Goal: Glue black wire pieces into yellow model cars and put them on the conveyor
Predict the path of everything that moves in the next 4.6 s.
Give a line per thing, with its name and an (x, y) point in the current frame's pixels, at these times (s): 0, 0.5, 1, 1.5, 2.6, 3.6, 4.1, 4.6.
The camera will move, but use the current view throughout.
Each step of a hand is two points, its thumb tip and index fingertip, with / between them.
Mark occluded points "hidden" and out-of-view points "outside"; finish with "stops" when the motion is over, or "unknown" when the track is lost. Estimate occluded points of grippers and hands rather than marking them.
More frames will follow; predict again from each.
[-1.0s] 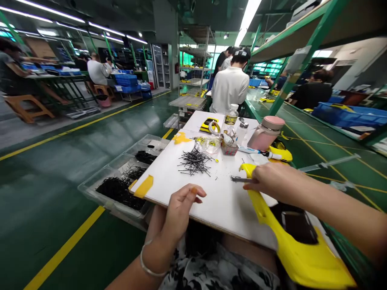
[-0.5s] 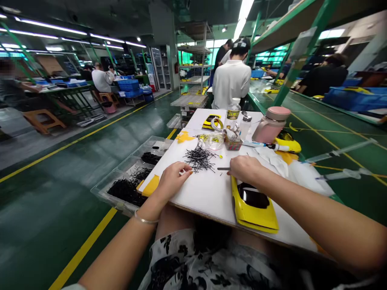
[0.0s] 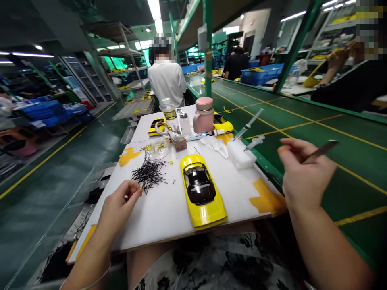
metal tweezers: (316, 155) (255, 142) (290, 142) (298, 159) (238, 191) (256, 179) (247, 182) (279, 152)
glue syringe with purple needle: (254, 143) (263, 141) (272, 137) (273, 164) (212, 197) (227, 189) (225, 189) (246, 162)
left hand: (143, 190)/(143, 189) (199, 197)/(204, 187) (206, 196)/(217, 187) (199, 196)/(212, 183) (176, 168)/(179, 166) (175, 168)/(178, 167) (171, 167)/(174, 167) (170, 171)/(170, 168)
right hand: (278, 148)/(278, 141) (248, 143)/(245, 144) (267, 137)/(274, 126) (294, 148)/(277, 162) (221, 191)/(217, 197) (241, 176)/(241, 182) (230, 182)/(228, 191) (269, 144)/(261, 161)

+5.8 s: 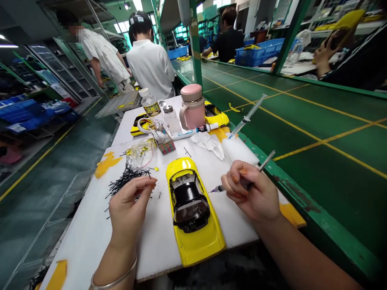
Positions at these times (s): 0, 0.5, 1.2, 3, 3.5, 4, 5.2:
metal tweezers: (260, 169) (258, 169) (306, 130) (254, 235) (231, 226) (226, 227) (235, 239)
glue syringe with purple needle: (233, 186) (232, 187) (269, 143) (263, 146) stops
short black wire piece: (149, 176) (149, 175) (145, 177) (207, 238) (205, 215) (203, 214) (206, 211)
left hand: (152, 184)/(154, 182) (151, 184)/(153, 182) (150, 182)/(144, 173) (180, 253)/(177, 242) (163, 233)/(151, 209) (166, 229)/(153, 205) (184, 224)/(170, 189)
right hand: (239, 170)/(240, 182) (237, 171)/(238, 183) (277, 125)/(274, 132) (221, 225)/(224, 231) (212, 218)/(207, 223) (209, 218)/(206, 223) (214, 224)/(207, 220)

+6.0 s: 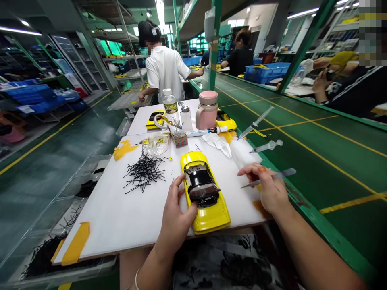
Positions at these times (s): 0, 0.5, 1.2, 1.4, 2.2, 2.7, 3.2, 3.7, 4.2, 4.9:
yellow model car: (203, 190) (200, 190) (194, 194) (193, 194) (195, 193) (195, 193) (195, 193) (197, 191) (200, 191) (204, 190)
metal tweezers: (270, 178) (215, 147) (173, 152) (173, 151) (174, 150) (174, 150) (174, 150) (174, 149) (214, 141) (229, 164)
left hand: (194, 200)/(185, 176) (193, 206)/(184, 178) (191, 211)/(180, 184) stops
right hand: (260, 166)/(240, 174) (195, 154)/(200, 151) (166, 162)/(167, 162) (166, 161)/(168, 162) (165, 161)/(168, 162) (167, 161)/(168, 162) (167, 161)/(168, 162) (167, 161)/(167, 162) (196, 149)/(199, 153) (221, 179)/(221, 181)

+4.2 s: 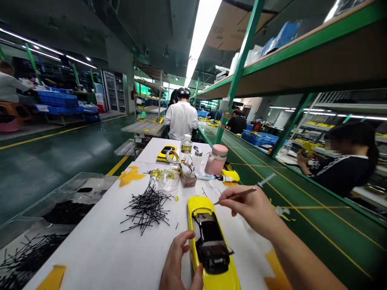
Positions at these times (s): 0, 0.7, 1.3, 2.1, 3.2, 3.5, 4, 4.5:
metal tweezers: (236, 196) (244, 221) (236, 218) (238, 217) (237, 217) (237, 216) (265, 239) (265, 259)
right hand: (219, 199)/(219, 203) (236, 238)/(236, 241) (231, 233)/(231, 237) (231, 234)/(231, 237) (229, 231)/(231, 235) (230, 231)/(229, 233) (246, 231)/(243, 231) (246, 247)/(242, 243)

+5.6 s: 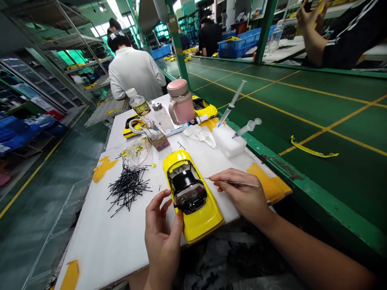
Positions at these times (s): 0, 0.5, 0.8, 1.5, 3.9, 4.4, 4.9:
yellow model car: (204, 108) (204, 108) (204, 108) (204, 108) (208, 111) (199, 136) (166, 235)
metal tweezers: (233, 183) (232, 183) (232, 184) (251, 169) (202, 99) hidden hidden
right hand: (215, 180)/(210, 180) (215, 181)/(210, 181) (216, 181)/(210, 182) (230, 167)/(221, 167) (204, 103)/(207, 102) unknown

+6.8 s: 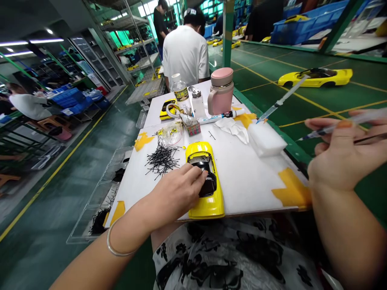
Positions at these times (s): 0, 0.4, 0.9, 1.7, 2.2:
yellow model car: (204, 179) (204, 179) (203, 179) (194, 180) (194, 180)
metal tweezers: (366, 140) (343, 157) (304, 184) (234, 195) (226, 196)
glue syringe with purple needle: (339, 127) (292, 163) (264, 192) (212, 199) hidden
left hand: (197, 189)/(207, 174) (199, 186)/(211, 169) (199, 187)/(210, 172) (173, 160)/(178, 157) (171, 159)/(175, 158)
right hand: (335, 122)/(349, 112) (294, 164)/(302, 154) (288, 175)/(272, 186) (216, 184)/(211, 190) (213, 185)/(208, 194)

